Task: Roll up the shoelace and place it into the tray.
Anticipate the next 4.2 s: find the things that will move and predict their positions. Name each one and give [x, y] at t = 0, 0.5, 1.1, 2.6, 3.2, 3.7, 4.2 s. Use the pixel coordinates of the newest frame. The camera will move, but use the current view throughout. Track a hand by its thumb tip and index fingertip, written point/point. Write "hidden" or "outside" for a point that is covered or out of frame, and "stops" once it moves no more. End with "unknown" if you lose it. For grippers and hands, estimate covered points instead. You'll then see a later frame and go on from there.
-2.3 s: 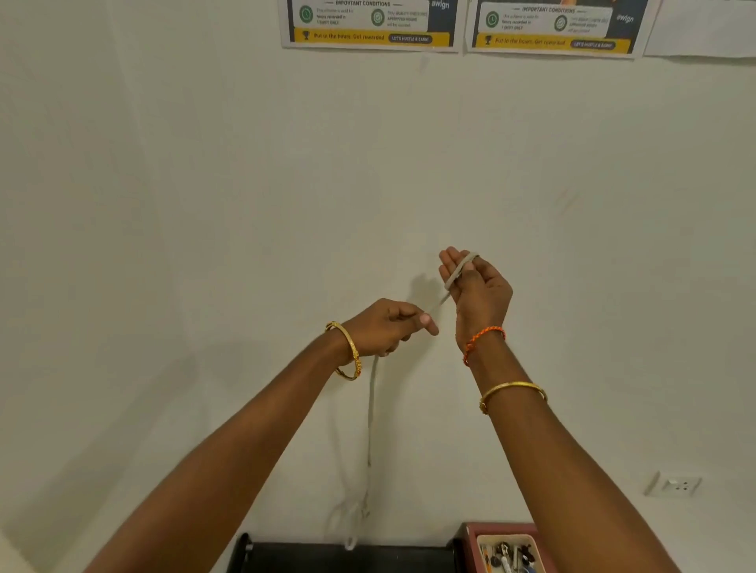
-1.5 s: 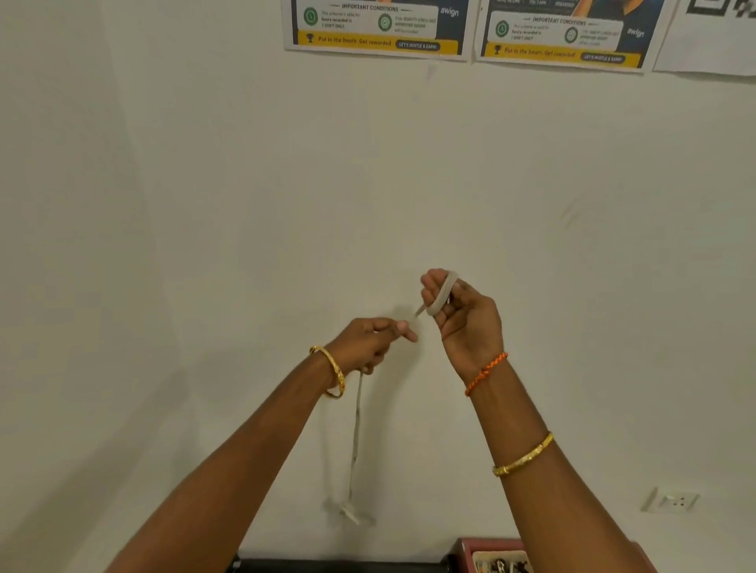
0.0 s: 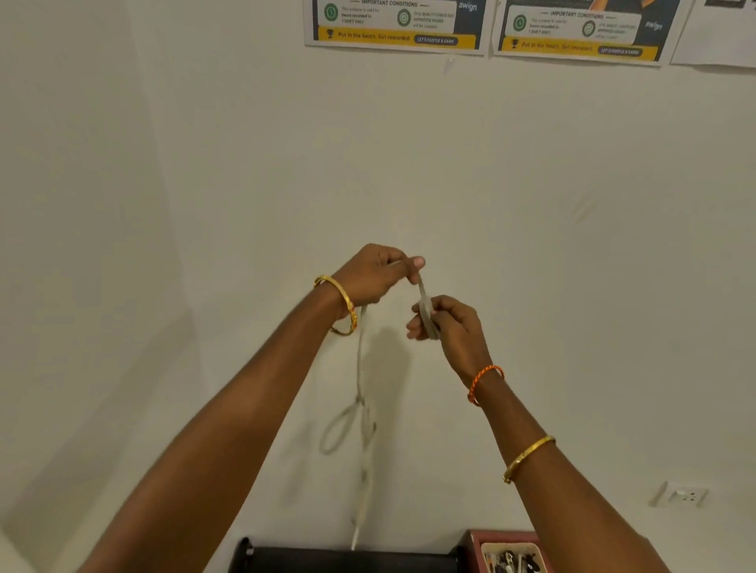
grey-white shoelace: [428, 314] [462, 259] [424, 268] [441, 337] [473, 298] [492, 319] [466, 413]
left hand: [422, 254]/[415, 281] [411, 336]/[407, 366] [433, 319]/[428, 305] [419, 331]/[412, 345] [423, 356]/[420, 382] [388, 345]/[386, 367] [294, 358]/[305, 367]
right hand: [438, 313]/[416, 313] [479, 230]/[461, 227] [435, 243]/[416, 243] [447, 330]/[438, 347] [493, 281]/[472, 273] [499, 311]/[486, 307] [458, 397]/[456, 422]

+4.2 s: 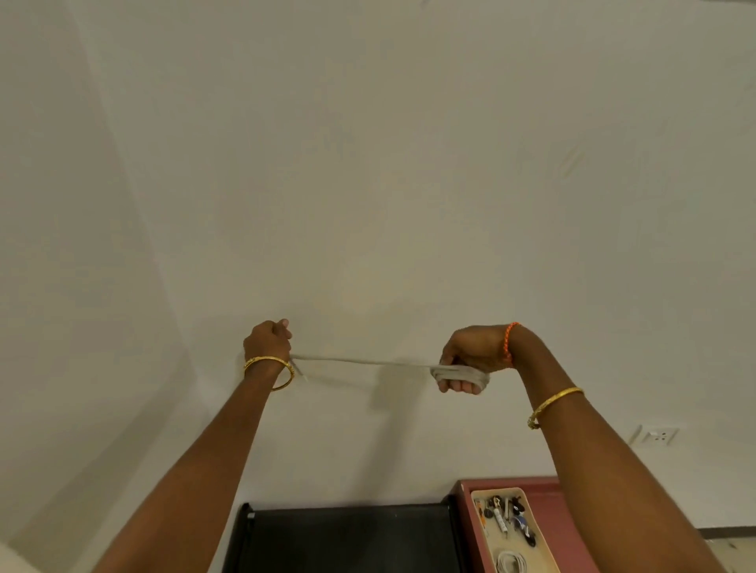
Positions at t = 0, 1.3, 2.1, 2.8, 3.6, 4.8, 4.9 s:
grey-white shoelace: [455, 373] [421, 310] [428, 298] [441, 277] [437, 334] [507, 483] [519, 497]
left hand: [278, 330]/[290, 339] [411, 268]/[404, 288] [435, 269]/[423, 286] [422, 283]/[428, 292] [435, 349]/[438, 361] [505, 496]/[507, 502] [518, 510]/[519, 518]
right hand: [446, 359]/[445, 383] [431, 280]/[401, 305] [429, 261]/[405, 290] [453, 241]/[433, 258] [449, 319]/[423, 327] [507, 490]/[521, 498] [519, 505]/[529, 512]

